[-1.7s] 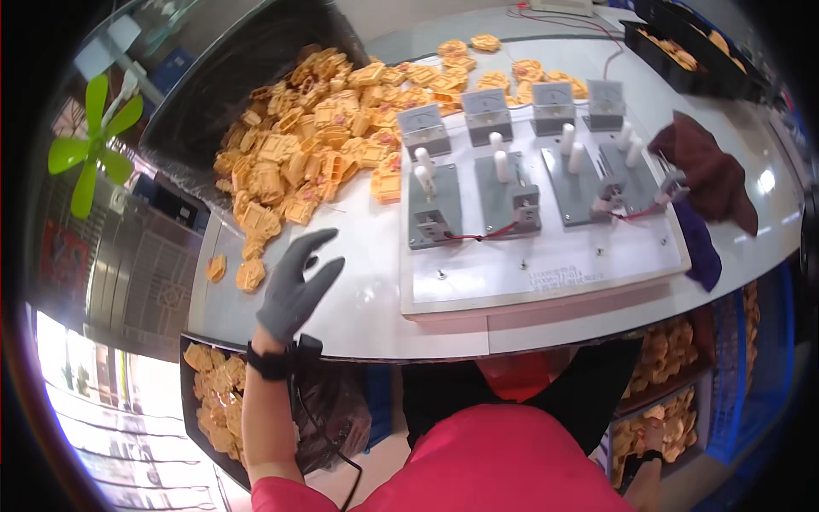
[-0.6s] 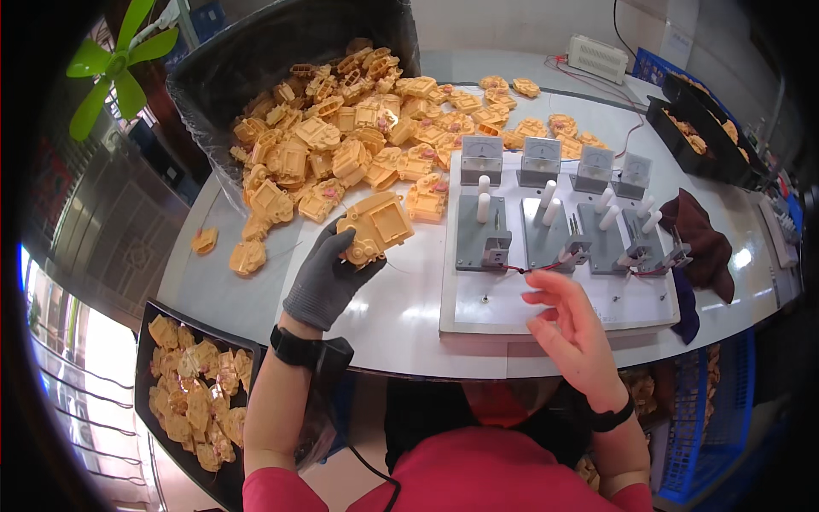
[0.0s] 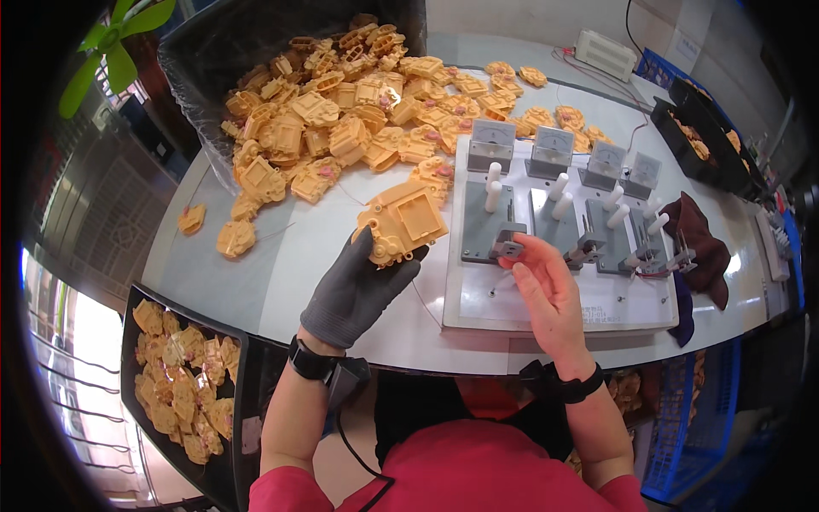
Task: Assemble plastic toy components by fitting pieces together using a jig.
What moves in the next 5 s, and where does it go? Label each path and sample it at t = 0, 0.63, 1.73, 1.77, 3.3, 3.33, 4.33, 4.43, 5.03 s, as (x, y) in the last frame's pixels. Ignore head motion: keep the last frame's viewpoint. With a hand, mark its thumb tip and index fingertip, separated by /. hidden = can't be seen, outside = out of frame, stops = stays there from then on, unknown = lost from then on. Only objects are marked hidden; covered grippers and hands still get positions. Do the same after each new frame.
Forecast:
yellow plastic toy gearbox: (401, 224) (423, 181) (490, 180) (489, 182) (494, 193) stops
yellow plastic toy gearbox: (315, 179) (315, 179) (315, 179) (315, 179) (334, 191) (337, 194) (441, 253) (489, 261) (548, 317)
left hand: (363, 228)/(393, 214) (413, 214)/(407, 174) (461, 191)/(498, 180) (463, 193)/(501, 183) (339, 216)/(316, 186) (343, 219)/(321, 188) (429, 236)/(424, 183) (479, 248)/(461, 185) (551, 285)/(542, 239)
right hand: (515, 271)/(514, 238) (497, 295)/(500, 265) (495, 294)/(498, 264) (495, 294)/(498, 264) (489, 299)/(496, 290) (491, 298)/(499, 290) (480, 336)/(509, 277) (491, 341)/(522, 272) (587, 299)/(559, 274)

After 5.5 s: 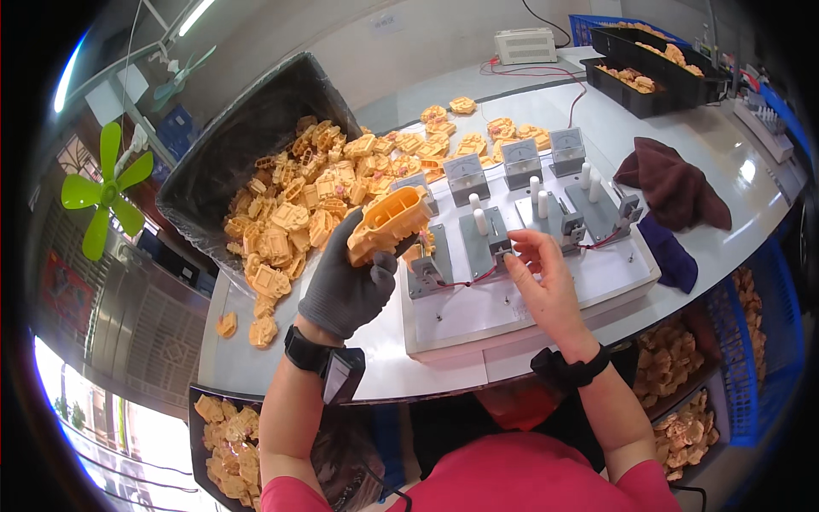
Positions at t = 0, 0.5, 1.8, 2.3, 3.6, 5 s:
yellow plastic toy gearbox: (389, 224) (395, 206) (416, 194) (428, 191) (472, 211) (477, 216)
left hand: (357, 215)/(394, 218) (389, 220)/(413, 206) (399, 229)/(410, 189) (409, 191)/(422, 174) (481, 206)/(471, 189) (369, 334)/(370, 317)
right hand: (509, 262)/(513, 236) (507, 273)/(507, 244) (504, 278)/(503, 246) (503, 280)/(502, 245) (501, 285)/(500, 251) (510, 299)/(512, 290)

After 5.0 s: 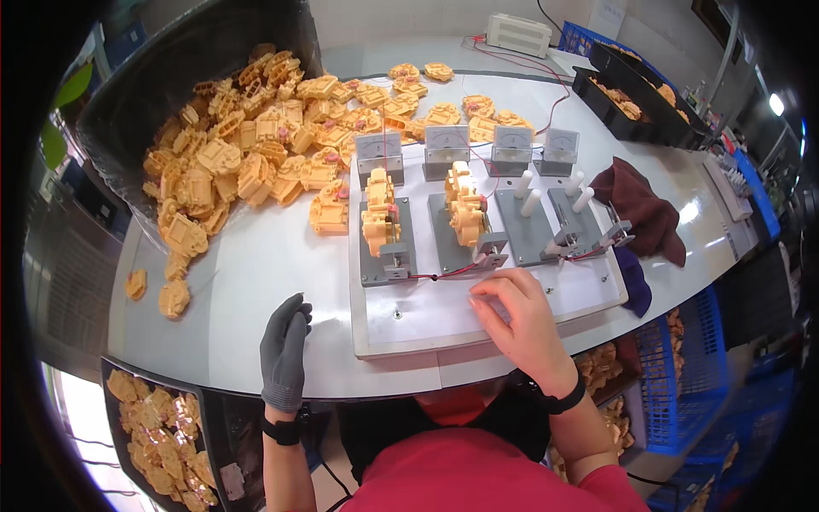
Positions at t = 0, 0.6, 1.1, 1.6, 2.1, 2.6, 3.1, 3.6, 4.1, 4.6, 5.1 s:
yellow plastic toy gearbox: (330, 209) (330, 209) (330, 209) (337, 214) (253, 269) (509, 305) (605, 262) (559, 218) (513, 165) (510, 166) (506, 166)
left hand: (302, 321)/(302, 298) (331, 343)/(329, 318) (332, 324)/(331, 298) (342, 237)/(335, 197) (266, 300)/(237, 260) (456, 316)/(463, 262) (546, 302)/(543, 219) (509, 213)/(535, 184) (472, 119)/(486, 147) (477, 123)/(497, 136) (459, 182)/(489, 132)
right hand: (479, 303)/(482, 293) (488, 309)/(489, 302) (491, 305)/(493, 298) (485, 302)/(486, 298) (483, 308)/(484, 296) (533, 320)/(527, 269) (578, 296)/(614, 260) (582, 286)/(608, 257) (551, 261)/(559, 233) (548, 266)/(557, 234) (547, 268)/(557, 237)

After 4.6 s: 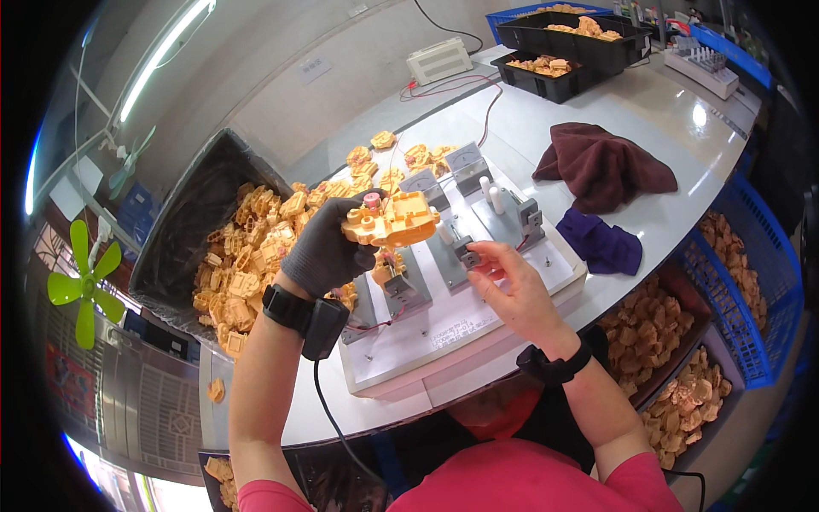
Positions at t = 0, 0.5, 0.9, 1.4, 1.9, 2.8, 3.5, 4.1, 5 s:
yellow plastic toy gearbox: (390, 220) (396, 219) (393, 209) (414, 201) (441, 230) stops
left hand: (354, 204)/(379, 200) (374, 247)/(374, 200) (372, 215)/(381, 182) (407, 183)/(408, 177) (440, 210)/(443, 205) (324, 380)/(323, 366) (355, 393)/(354, 366) (351, 390)/(351, 366) (271, 349)/(277, 329)
right hand: (475, 279)/(472, 247) (474, 280)/(472, 250) (474, 281)/(472, 249) (472, 283)/(473, 261) (476, 282)/(478, 261) (485, 286)/(490, 282) (504, 295)/(502, 289) (508, 297)/(505, 291) (406, 434)/(391, 401)

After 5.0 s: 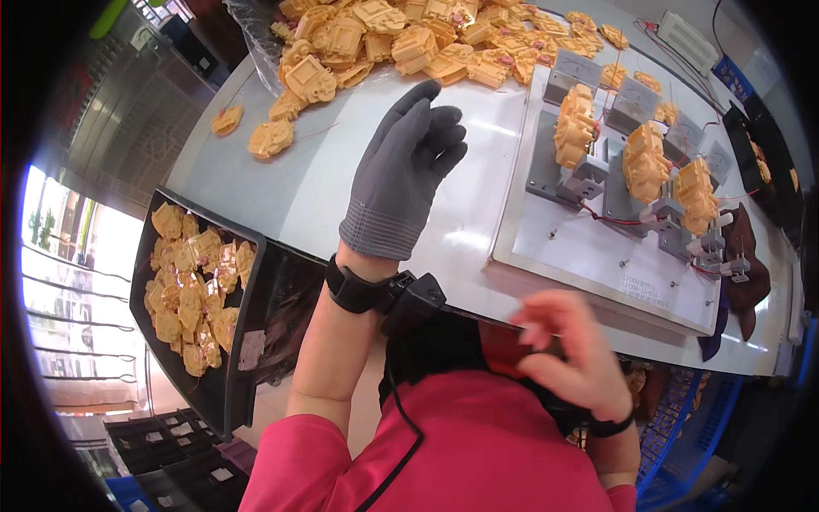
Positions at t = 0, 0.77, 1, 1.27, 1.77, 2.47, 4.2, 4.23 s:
left hand: (416, 109)/(433, 89) (455, 46)/(444, 19) (453, 55)/(450, 35) (440, 45)/(433, 20) (500, 200)/(510, 173) (488, 270)/(502, 231) (508, 227)/(505, 210) (509, 227)/(506, 210)
right hand: (524, 361)/(533, 307) (420, 298)/(426, 250) (426, 290)/(434, 246) (434, 286)/(437, 254) (657, 301)/(663, 291) (669, 293)/(671, 286) (656, 273)/(656, 272) (656, 272)/(655, 272)

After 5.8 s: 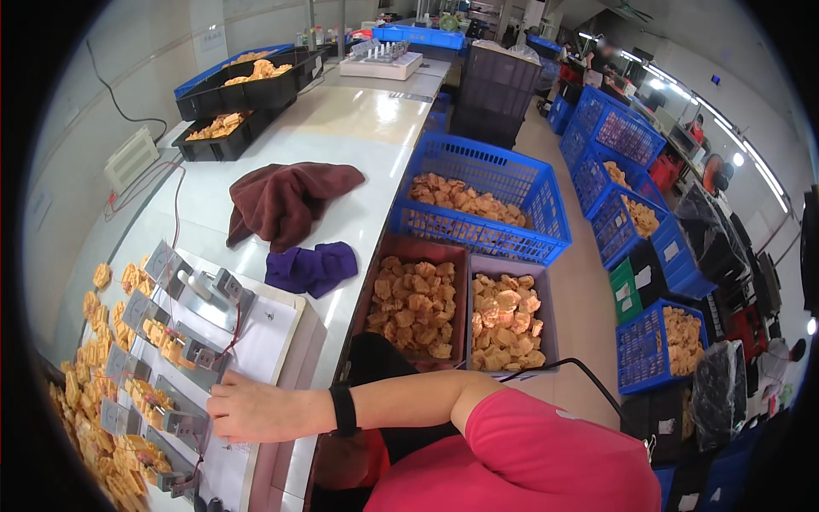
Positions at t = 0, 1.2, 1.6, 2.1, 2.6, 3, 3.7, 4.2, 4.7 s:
right hand: (234, 443)/(235, 435) (229, 457)/(234, 452) (237, 435)/(233, 432) (244, 439)/(236, 435) (244, 439)/(238, 435) (246, 438)/(238, 434) (261, 377)/(256, 370) (240, 436)/(228, 430) (240, 436)/(234, 431)

